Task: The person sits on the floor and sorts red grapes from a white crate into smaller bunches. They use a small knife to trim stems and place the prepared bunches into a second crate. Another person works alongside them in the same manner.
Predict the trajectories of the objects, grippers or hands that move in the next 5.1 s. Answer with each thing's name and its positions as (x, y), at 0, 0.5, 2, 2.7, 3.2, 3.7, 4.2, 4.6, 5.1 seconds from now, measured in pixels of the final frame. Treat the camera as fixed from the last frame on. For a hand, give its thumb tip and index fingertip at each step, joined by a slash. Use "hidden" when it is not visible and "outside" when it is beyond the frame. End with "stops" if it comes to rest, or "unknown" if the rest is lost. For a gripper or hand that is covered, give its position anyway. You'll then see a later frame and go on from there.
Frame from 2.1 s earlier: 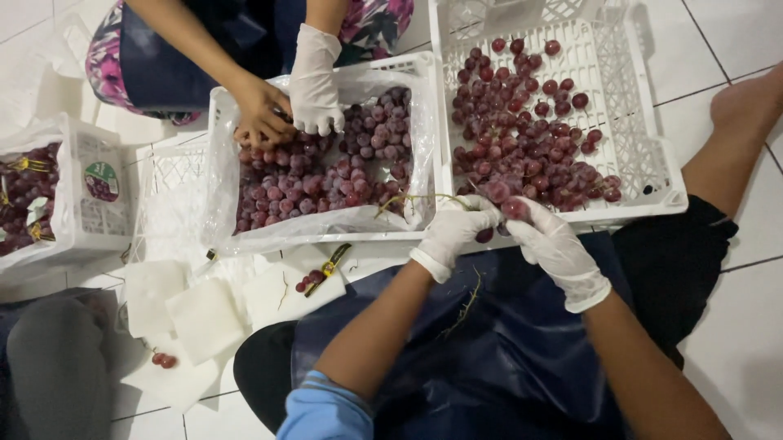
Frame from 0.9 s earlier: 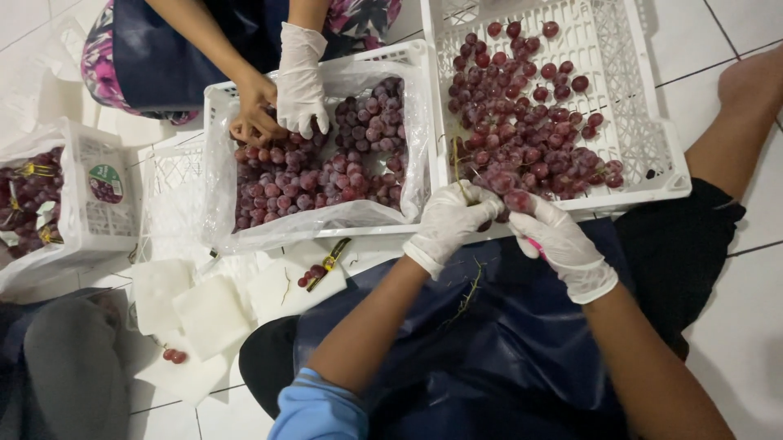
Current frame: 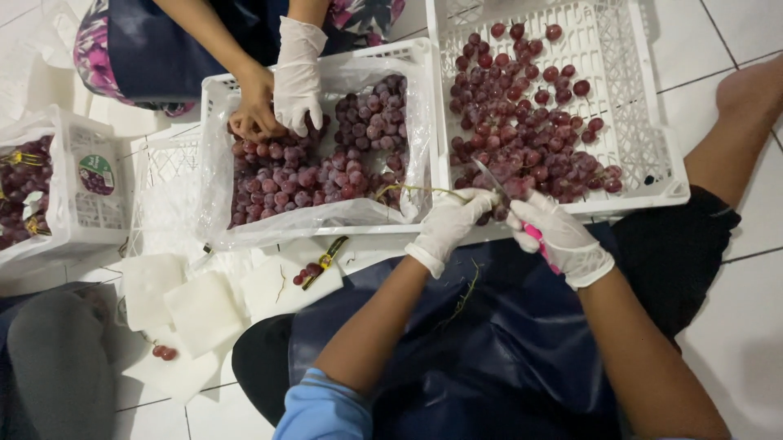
small knife with pink handle: (519, 218) (504, 221) (536, 226) (535, 166) (517, 233) (513, 230) (509, 229) (508, 233) (479, 264)
long grape stem with a few red grapes: (491, 202) (475, 226) (480, 245) (470, 210) (461, 233) (461, 228) (460, 221) (409, 220) (417, 272)
left hand: (502, 198)/(500, 193) (496, 218)/(493, 218) (495, 226)/(504, 227) (493, 196)/(492, 197) (484, 231)/(482, 228) (482, 229)/(481, 225) (473, 227)/(489, 228) (425, 214)/(438, 225) (423, 306)/(422, 297)
right hand: (513, 204)/(500, 187) (510, 227)/(516, 220) (515, 234)/(524, 209) (515, 183)/(528, 157) (521, 246)/(518, 227) (510, 232)/(524, 237) (509, 243)/(522, 240) (504, 231)/(523, 235) (497, 248)/(496, 232)

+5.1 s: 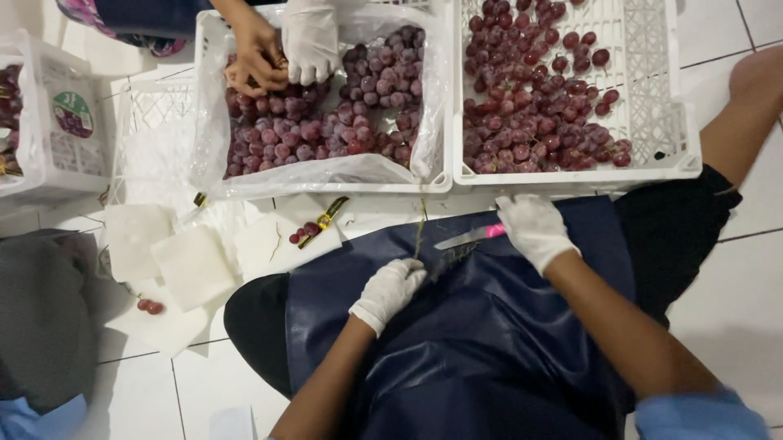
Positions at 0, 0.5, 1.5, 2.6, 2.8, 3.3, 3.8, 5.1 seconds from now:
long grape stem with a few red grapes: (420, 238) (424, 227) (349, 251) (101, 258) stops
bunch of red grapes: (396, 142) (396, 142) (396, 142) (396, 142) (417, 161) (416, 148) (410, 139) (398, 181)
left hand: (424, 272)/(421, 264) (426, 257)/(422, 243) (329, 268)/(331, 262) (372, 143)/(367, 143) (417, 133)/(415, 128) (408, 168)/(413, 169) (394, 149)/(398, 149) (411, 205)/(412, 209)
right hand: (502, 218)/(502, 202) (544, 194)/(536, 172) (528, 138)/(524, 122) (390, 227)/(390, 221) (382, 227)/(389, 223) (403, 260)/(384, 247) (466, 261)/(453, 245) (410, 217)/(406, 188)

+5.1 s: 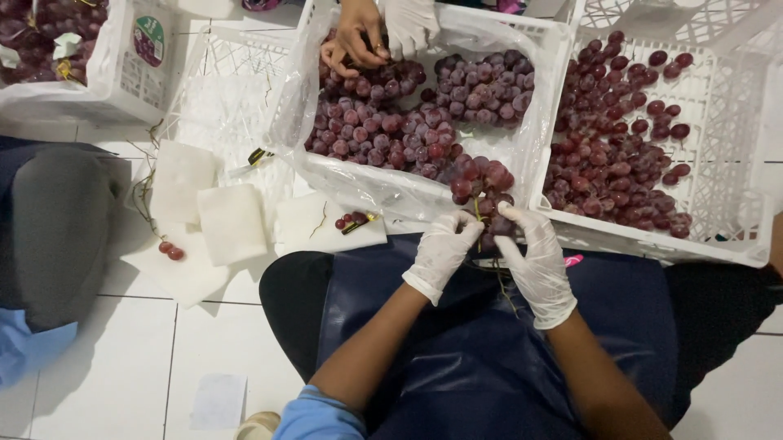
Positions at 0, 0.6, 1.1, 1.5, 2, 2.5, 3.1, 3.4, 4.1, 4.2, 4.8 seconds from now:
single red grape: hidden hidden hidden (507, 233) (550, 210) (517, 104) (482, 90) (483, 89) (475, 80) (469, 70) (469, 70)
right hand: (495, 234)/(502, 206) (490, 232)/(502, 206) (507, 240)/(499, 227) (512, 232)/(507, 217) (556, 212)/(544, 196) (521, 114)/(517, 86) (486, 98)/(485, 74) (488, 96)/(486, 79) (482, 90)/(478, 76) (487, 101)/(482, 79) (506, 221)/(504, 195)

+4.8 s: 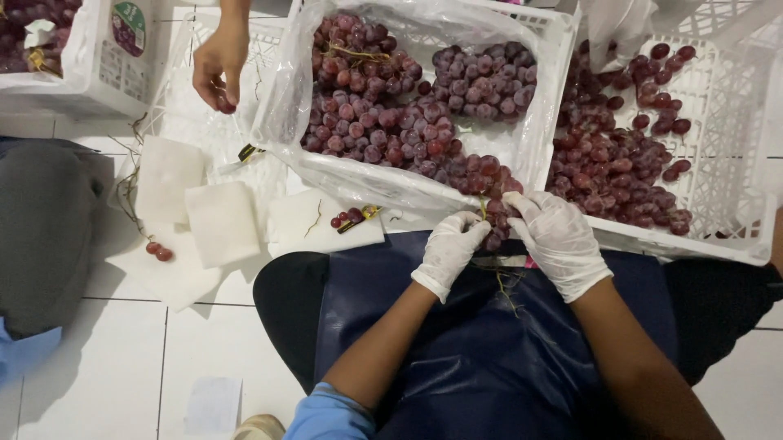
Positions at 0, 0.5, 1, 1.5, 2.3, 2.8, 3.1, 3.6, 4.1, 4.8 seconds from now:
bunch of red grapes: (493, 196) (493, 195) (494, 195) (490, 191) (490, 193) (490, 197) (490, 195) (494, 195) (496, 193) (594, 154)
single dark red grape: hidden hidden hidden (478, 188) (439, 102) (439, 92) (460, 93) (454, 72) (382, 32) outside
left hand: (489, 227)/(485, 228) (492, 223)/(486, 224) (497, 228)/(491, 231) (489, 224)/(481, 236) (494, 224)/(490, 224) (492, 227)/(488, 222) (485, 227)/(486, 219) (487, 227)/(487, 222) (493, 215)/(492, 216) (577, 167)/(575, 168)
right hand: (511, 222)/(509, 195) (506, 220)/(506, 196) (511, 234)/(505, 228) (528, 192)/(509, 173) (470, 106)/(465, 82) (463, 97)/(460, 76) (476, 101)/(474, 77) (487, 99)/(484, 87) (516, 191)/(512, 166) (609, 193)/(630, 153)

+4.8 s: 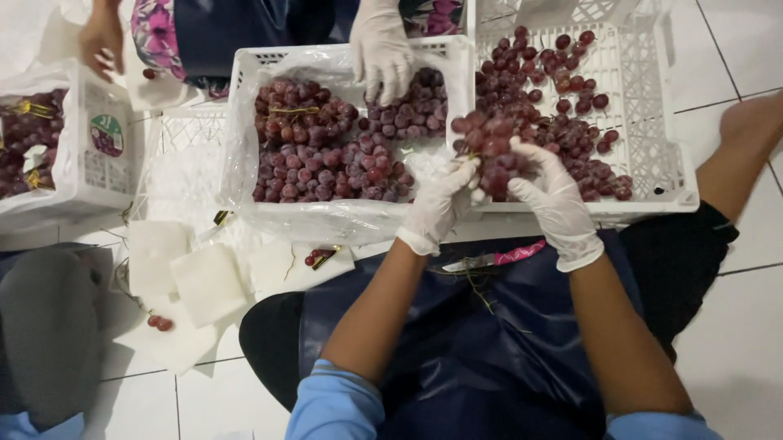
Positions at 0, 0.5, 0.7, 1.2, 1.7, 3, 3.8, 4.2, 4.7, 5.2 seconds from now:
bunch of red grapes: (489, 149) (465, 174) (462, 174) (456, 173) (454, 177) (446, 194) (444, 195) (449, 196) (444, 190) (447, 196)
left hand: (480, 164)/(481, 165) (455, 195)/(457, 193) (451, 195)/(453, 193) (458, 197)/(460, 193) (452, 195)/(453, 191) (445, 220)/(446, 218) (455, 221)/(451, 220) (458, 229)/(455, 224) (464, 221)/(457, 210) (457, 229)/(439, 217)
right hand: (508, 180)/(517, 141) (497, 184)/(489, 167) (488, 193)/(482, 175) (470, 196)/(464, 181) (487, 202)/(482, 178) (448, 219)/(445, 197) (444, 220)/(448, 209) (466, 224)/(468, 216) (458, 227)/(466, 227) (520, 171)/(517, 161)

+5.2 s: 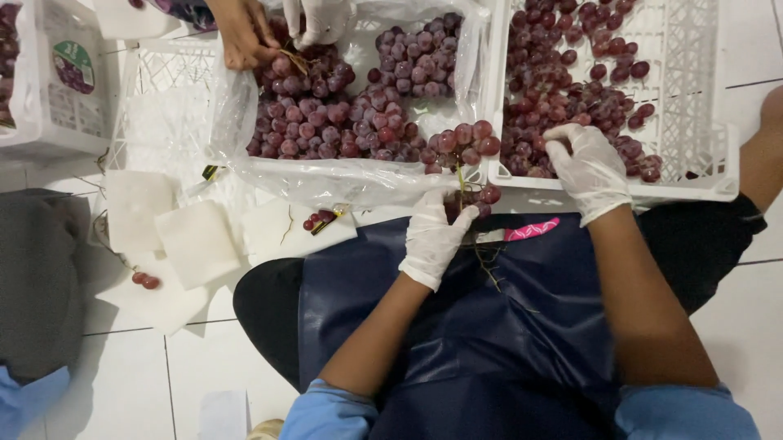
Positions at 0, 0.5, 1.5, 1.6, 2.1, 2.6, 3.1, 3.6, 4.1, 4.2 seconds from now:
small knife with pink handle: (505, 235) (505, 235) (595, 249) (587, 233) (537, 202) (537, 181) (484, 184) (470, 191) (483, 194) (494, 187)
bunch of red grapes: (466, 167) (473, 173) (462, 170) (459, 170) stops
left hand: (474, 205)/(455, 190) (474, 198)/(467, 193) (452, 185)/(468, 179) (447, 184)/(464, 176) (467, 190)/(471, 181) (461, 198)/(470, 186) (470, 210)/(472, 198) (473, 214)/(471, 202) (466, 212)/(471, 205) (465, 212)/(470, 211)
right hand: (550, 145)/(547, 133) (489, 211)/(498, 174) (615, 265)/(600, 253) (607, 251)/(592, 232) (547, 211)/(538, 187) (559, 190)/(535, 168) (513, 184)/(487, 170) (503, 188)/(470, 174) (513, 191)/(488, 177) (519, 188)/(496, 175)

